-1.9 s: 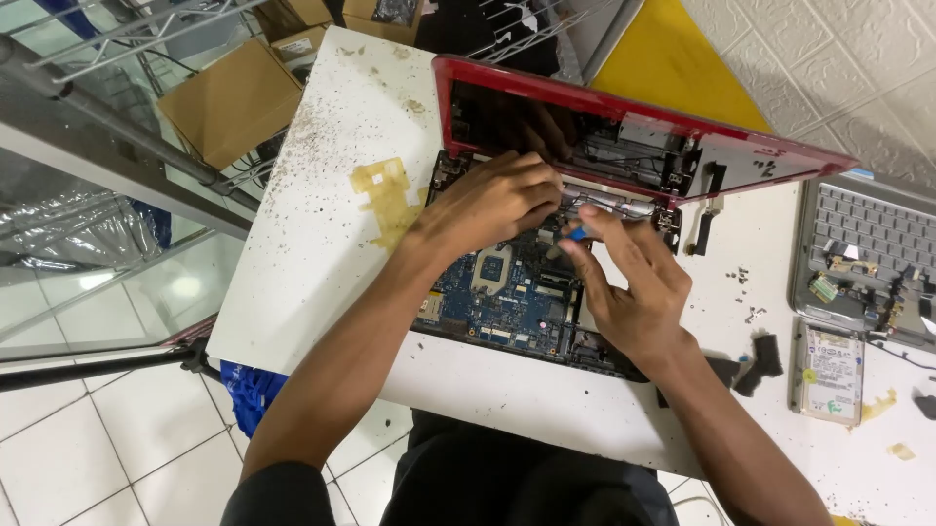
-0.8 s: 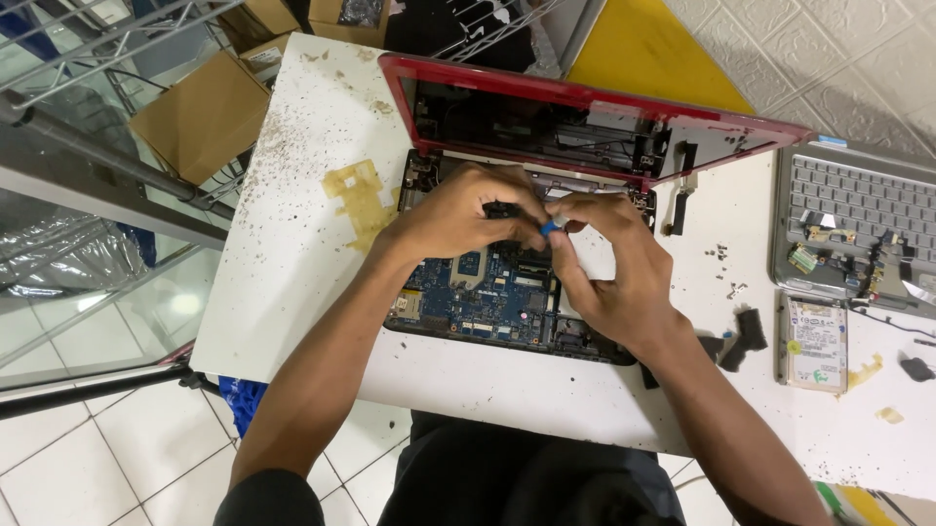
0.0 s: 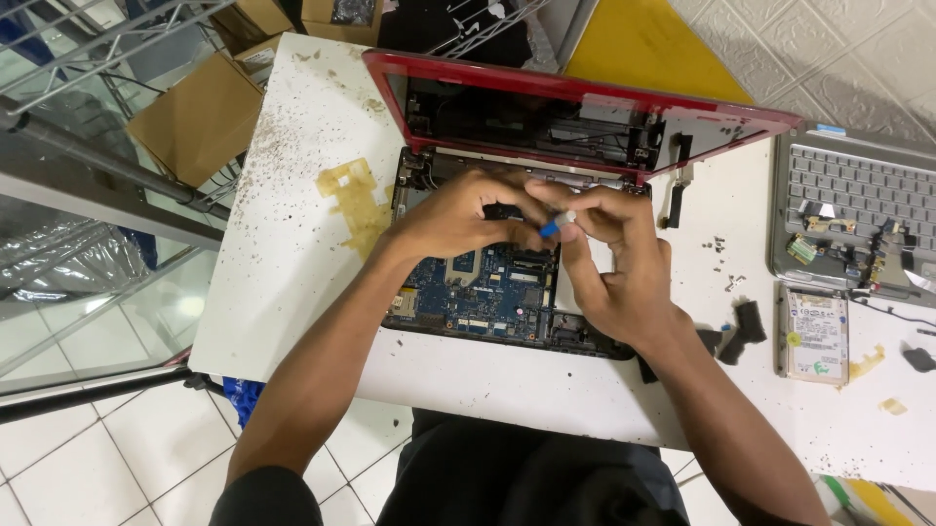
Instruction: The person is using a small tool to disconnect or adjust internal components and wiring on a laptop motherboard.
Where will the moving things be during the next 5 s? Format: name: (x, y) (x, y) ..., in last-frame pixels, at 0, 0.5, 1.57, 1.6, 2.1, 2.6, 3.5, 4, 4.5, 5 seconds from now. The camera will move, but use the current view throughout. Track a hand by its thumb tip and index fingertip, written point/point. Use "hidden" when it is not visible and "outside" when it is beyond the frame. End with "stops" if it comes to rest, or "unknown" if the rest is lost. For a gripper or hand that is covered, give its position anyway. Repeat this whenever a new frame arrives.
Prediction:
blue-handled screwdriver: (551, 226) (545, 232) (558, 235) (558, 235) (559, 237) (561, 240) (557, 241) (558, 243) (556, 243) (581, 240)
left hand: (542, 255)/(544, 237) (545, 260)/(549, 233) (543, 262)/(548, 233) (543, 262)/(548, 233) (544, 243)/(549, 223) (541, 231)/(548, 220) (534, 210)/(540, 215) (535, 212)/(541, 216) (535, 212)/(539, 218) (532, 234)/(541, 220)
right hand: (556, 225)/(563, 198) (559, 220)/(548, 209) (578, 234)/(584, 212) (580, 234)/(585, 213) (586, 235)/(591, 214) (594, 234)/(603, 214) (587, 236)/(593, 214) (584, 238)/(590, 215) (582, 237)/(587, 215) (613, 238)/(625, 217)

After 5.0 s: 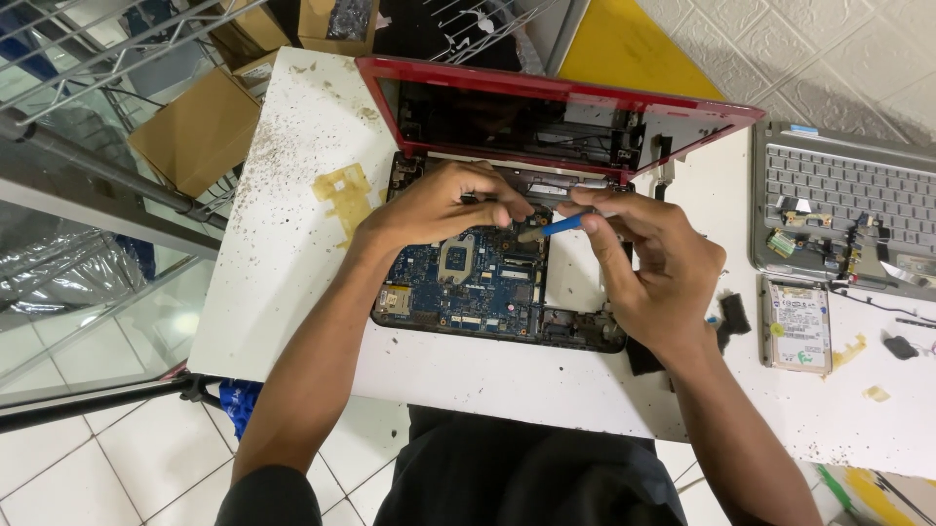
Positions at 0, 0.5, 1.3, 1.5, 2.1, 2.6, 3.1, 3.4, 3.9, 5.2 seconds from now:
blue-handled screwdriver: (563, 225) (597, 225) (551, 255) (544, 258) (561, 253) (542, 261) (550, 256) (572, 252) (549, 266) (549, 264)
left hand: (520, 225)/(528, 214) (521, 255)/(535, 231) (505, 207)/(508, 200) (505, 207)/(508, 200) (508, 206)/(512, 204) (505, 197)/(510, 204) (508, 202)/(512, 205) (514, 217)/(520, 219) (514, 210)/(515, 214) (514, 225)/(517, 216)
right hand: (594, 223)/(603, 202) (641, 219)/(661, 212) (586, 253)/(592, 248) (578, 256)/(584, 251) (599, 252)/(608, 249) (570, 259)/(577, 253) (585, 256)/(591, 251) (614, 257)/(629, 250) (575, 264)/(580, 261) (574, 260)/(586, 249)

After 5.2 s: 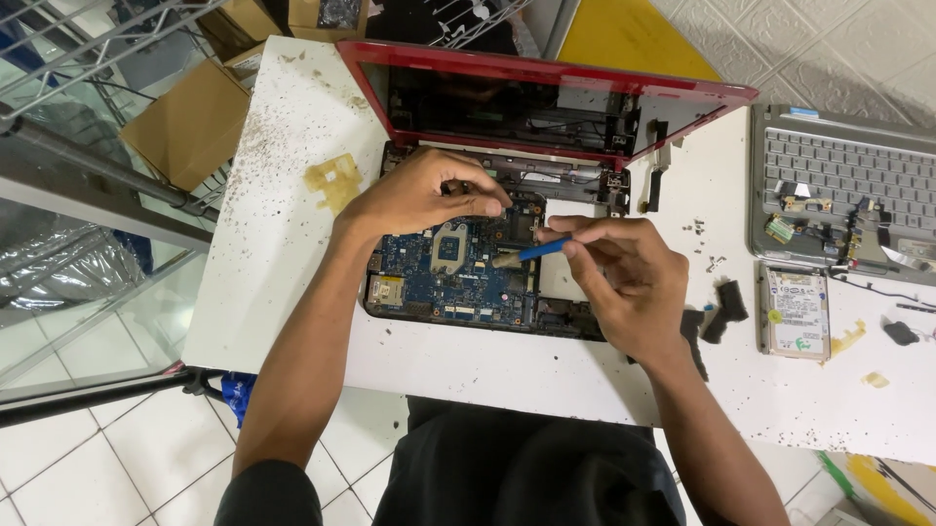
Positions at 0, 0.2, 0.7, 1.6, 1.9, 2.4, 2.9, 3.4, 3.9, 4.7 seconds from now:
blue-handled screwdriver: (538, 251) (539, 250) (540, 249) (543, 247) (543, 248) (550, 247) (553, 245) (561, 244) (893, 345) outside
left hand: (505, 213)/(508, 204) (505, 213)/(508, 204) (506, 214)/(509, 204) (504, 216)/(508, 207) (502, 239)/(504, 222) (490, 267)/(498, 235) (496, 275)/(499, 248) (499, 269)/(497, 252) (626, 290)/(639, 276) (721, 250)/(716, 246)
right hand: (564, 247)/(575, 235) (567, 247)/(576, 237) (568, 242)/(576, 234) (575, 244)/(583, 235) (572, 243)/(579, 236) (582, 242)/(591, 234) (587, 244)/(596, 235) (593, 245)/(604, 235) outside outside

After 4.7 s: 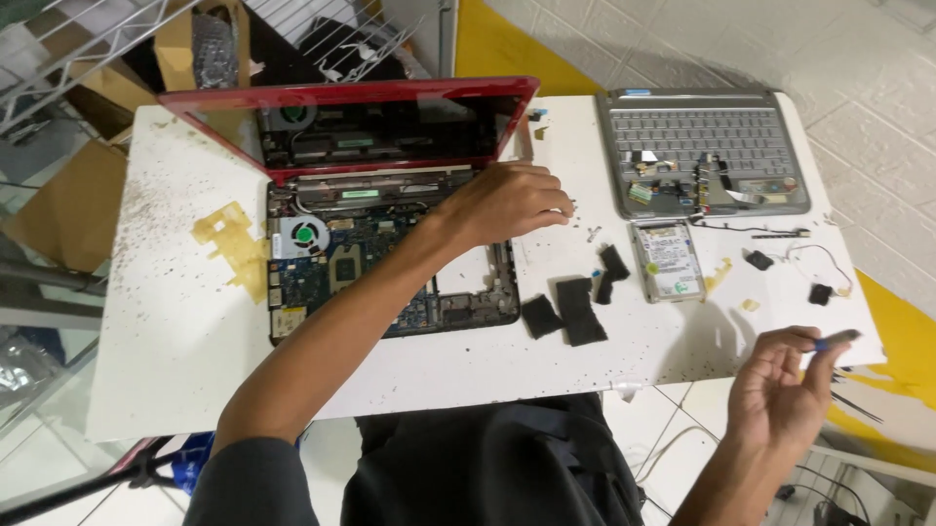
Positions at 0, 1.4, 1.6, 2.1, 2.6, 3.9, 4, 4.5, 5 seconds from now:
blue-handled screwdriver: (829, 342) (380, 172) (373, 177) (374, 170) (363, 175) (354, 181) (351, 178) (354, 178) (346, 177)
left hand: (568, 218)/(565, 216) (242, 140)/(261, 170) (240, 142)/(272, 172) (243, 110)/(259, 161) (240, 112)/(258, 162) (241, 113)/(266, 155) (242, 110)/(267, 152) (235, 109)/(263, 150) (234, 108)/(260, 151)
right hand: (844, 349)/(841, 333) (377, 184)/(392, 144) (375, 185)/(383, 152) (372, 180)/(386, 146) (359, 193)/(370, 155) (351, 200)/(353, 160) (349, 194)/(349, 154) (361, 191)/(362, 150) (347, 194)/(347, 149)

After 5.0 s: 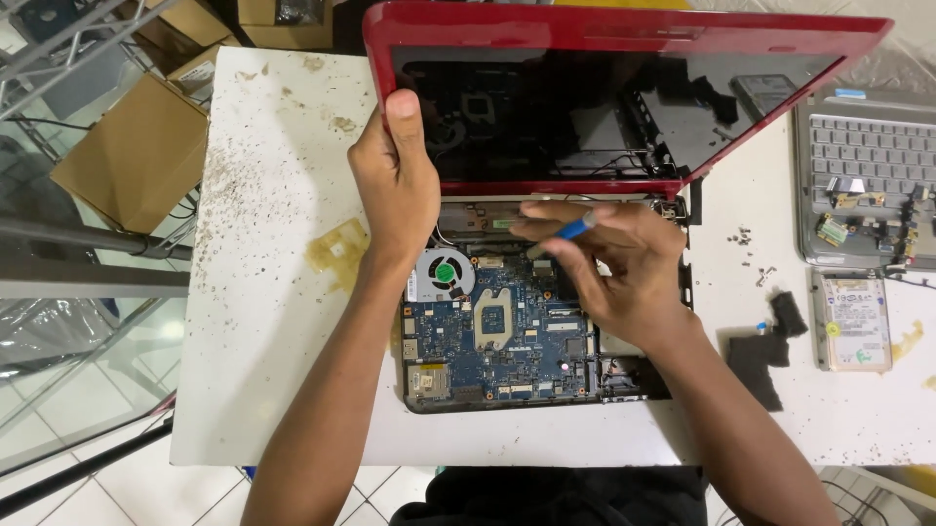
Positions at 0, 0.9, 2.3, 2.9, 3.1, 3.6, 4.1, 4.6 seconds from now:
blue-handled screwdriver: (569, 232) (587, 260) (595, 257) (594, 252) (593, 251) (576, 259) (607, 251) (614, 245)
left hand: (406, 104)/(415, 158) (420, 108)/(445, 140) (483, 175)/(416, 143) (549, 279)/(576, 261) (561, 269)/(578, 257) (566, 278)/(561, 257) (576, 278)/(576, 264) (582, 282)/(584, 245)
right hand: (547, 245)/(603, 206) (585, 259)/(618, 262) (602, 251)/(650, 229) (598, 261)/(624, 236) (585, 257)/(610, 224) (578, 266)/(566, 239) (609, 233)/(586, 231) (591, 277)/(591, 231)

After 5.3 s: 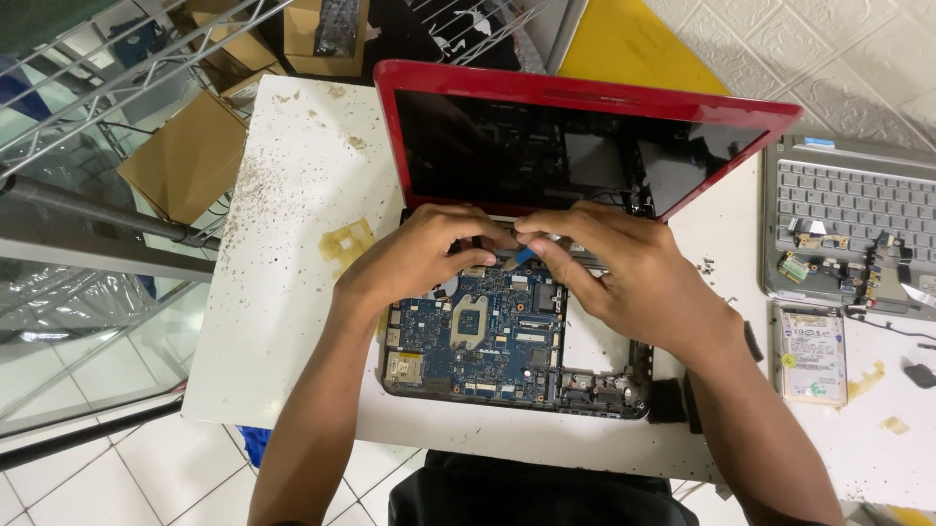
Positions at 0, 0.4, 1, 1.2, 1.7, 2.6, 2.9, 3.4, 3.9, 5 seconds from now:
blue-handled screwdriver: (525, 254) (534, 250) (780, 274) (922, 386) outside (868, 372) (818, 357) (748, 337) (746, 331) (768, 353)
left hand: (496, 263)/(516, 244) (501, 270)/(512, 258) (524, 277)/(522, 278) (621, 326)/(620, 313) (728, 278)/(713, 284) (676, 271)/(655, 271) (646, 256)/(634, 270) (681, 267)/(647, 274) (670, 262)/(646, 279) (660, 268)/(639, 277)
right hand: (534, 257)/(521, 227) (542, 250)/(532, 223) (860, 263)/(869, 238) outside outside (896, 372)/(889, 351) (841, 358)/(880, 379) (754, 342)/(793, 351) (744, 341)/(776, 348) (769, 357)/(794, 382)

